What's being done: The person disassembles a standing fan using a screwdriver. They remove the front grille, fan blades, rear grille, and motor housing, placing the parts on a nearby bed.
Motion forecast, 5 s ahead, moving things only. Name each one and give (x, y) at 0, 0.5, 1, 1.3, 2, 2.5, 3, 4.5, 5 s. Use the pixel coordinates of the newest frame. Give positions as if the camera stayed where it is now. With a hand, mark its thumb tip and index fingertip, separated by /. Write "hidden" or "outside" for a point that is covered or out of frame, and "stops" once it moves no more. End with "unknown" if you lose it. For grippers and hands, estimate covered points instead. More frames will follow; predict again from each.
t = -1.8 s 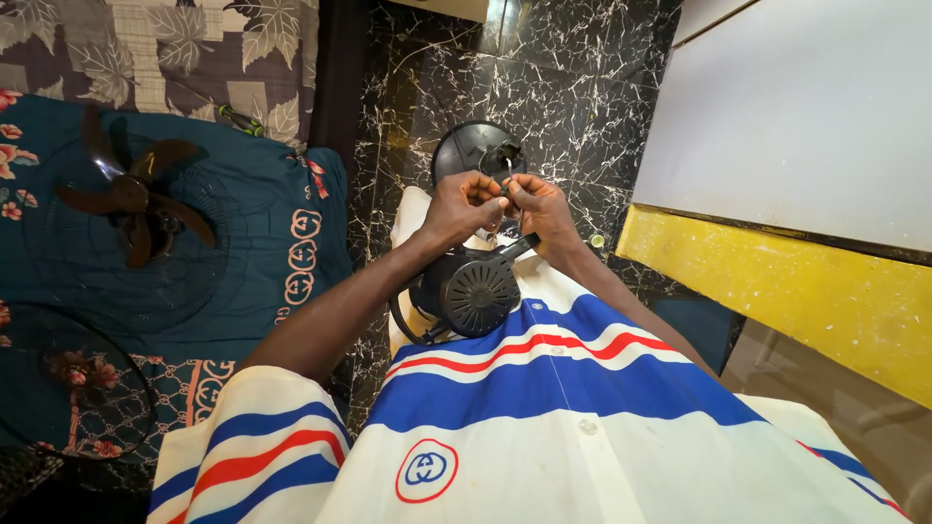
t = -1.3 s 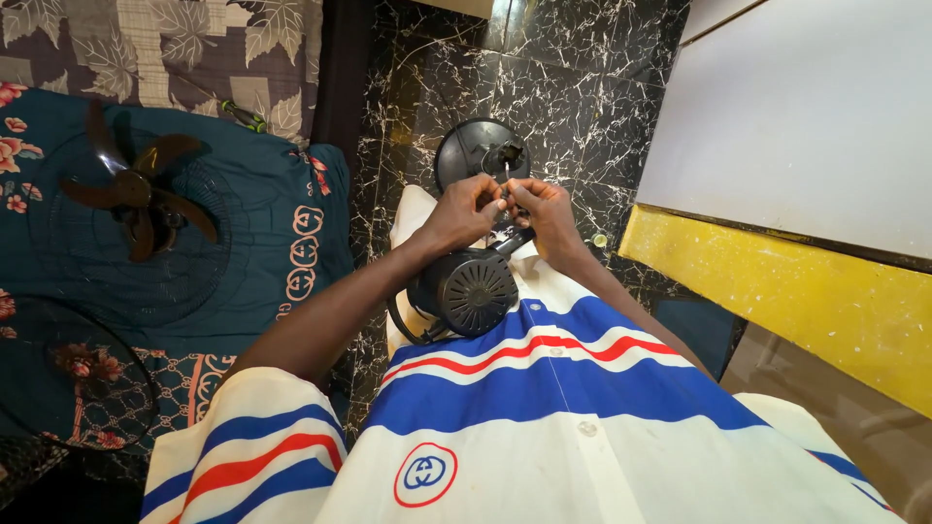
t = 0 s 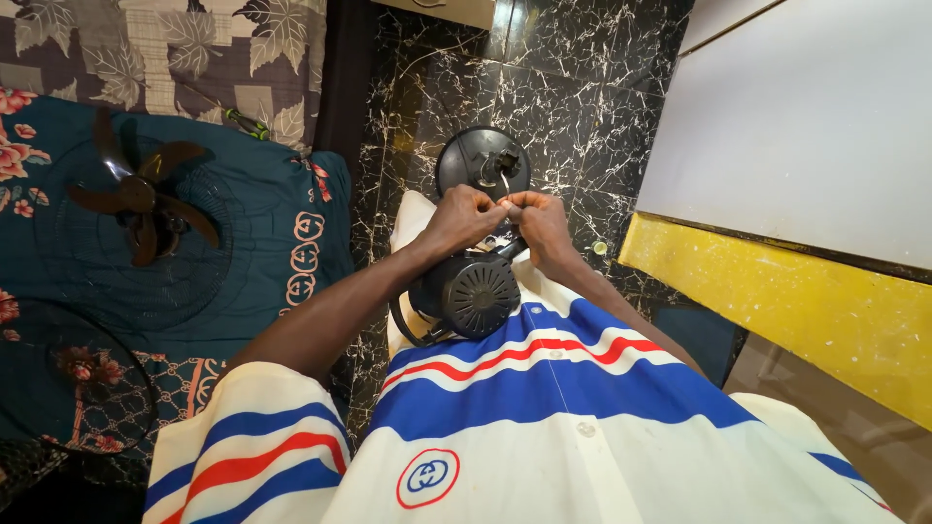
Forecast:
black fan motor housing: (470, 293) (472, 289) (444, 282) (385, 274) (177, 133) (161, 67) (142, 37) stops
black fan stand with round base: (491, 163) (491, 163) (491, 163) (491, 163) (491, 163) (491, 163) (491, 163) (455, 140) (463, 141)
left hand: (503, 208)/(492, 222) (495, 207)/(489, 216) (453, 201)/(447, 229) (365, 206)/(397, 233) (107, 122)/(135, 100) (93, 76)/(135, 77) (152, 124)/(171, 134) (475, 122)/(449, 98) (482, 122)/(458, 93)
right hand: (507, 208)/(499, 207) (509, 188)/(502, 189) (507, 217)/(496, 212) (419, 293)/(409, 252) (235, 157)/(243, 154) (299, 212)/(307, 219) (203, 100)/(213, 99) (448, 104)/(469, 130) (460, 102)/(479, 130)

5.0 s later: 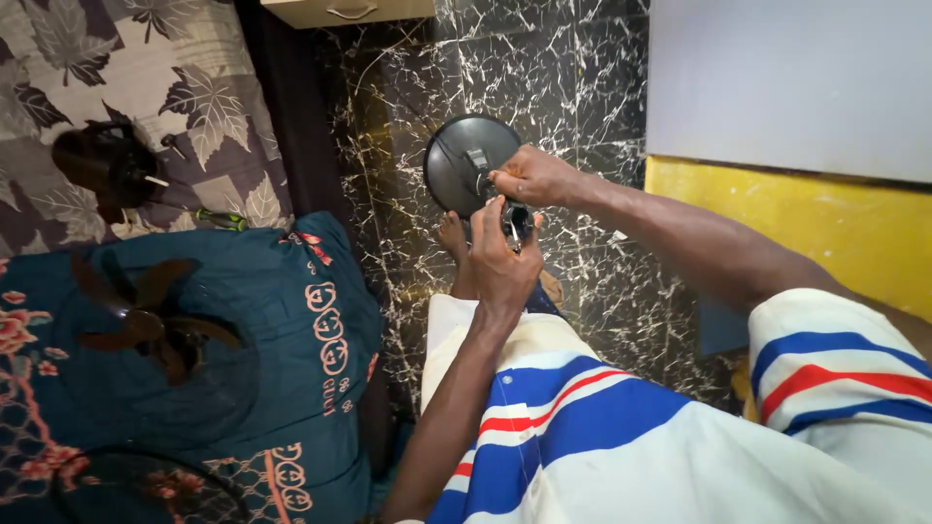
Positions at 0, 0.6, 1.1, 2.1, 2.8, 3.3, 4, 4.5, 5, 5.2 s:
left hand: (540, 222)/(502, 196) (539, 216)/(492, 202) (512, 223)/(467, 215) (502, 221)/(458, 220) (509, 217)/(462, 212) (506, 217)/(461, 211) (507, 223)/(461, 218) (509, 224)/(451, 226) (505, 228)/(468, 225) (508, 228)/(472, 227)
right hand: (491, 177)/(520, 198) (504, 175)/(534, 185) (465, 188)/(500, 188) (455, 181)/(500, 184) (469, 179)/(516, 179) (464, 176)/(504, 183) (466, 183)/(477, 185) (473, 189)/(474, 188) (477, 183)/(463, 195) (473, 185)/(478, 187)

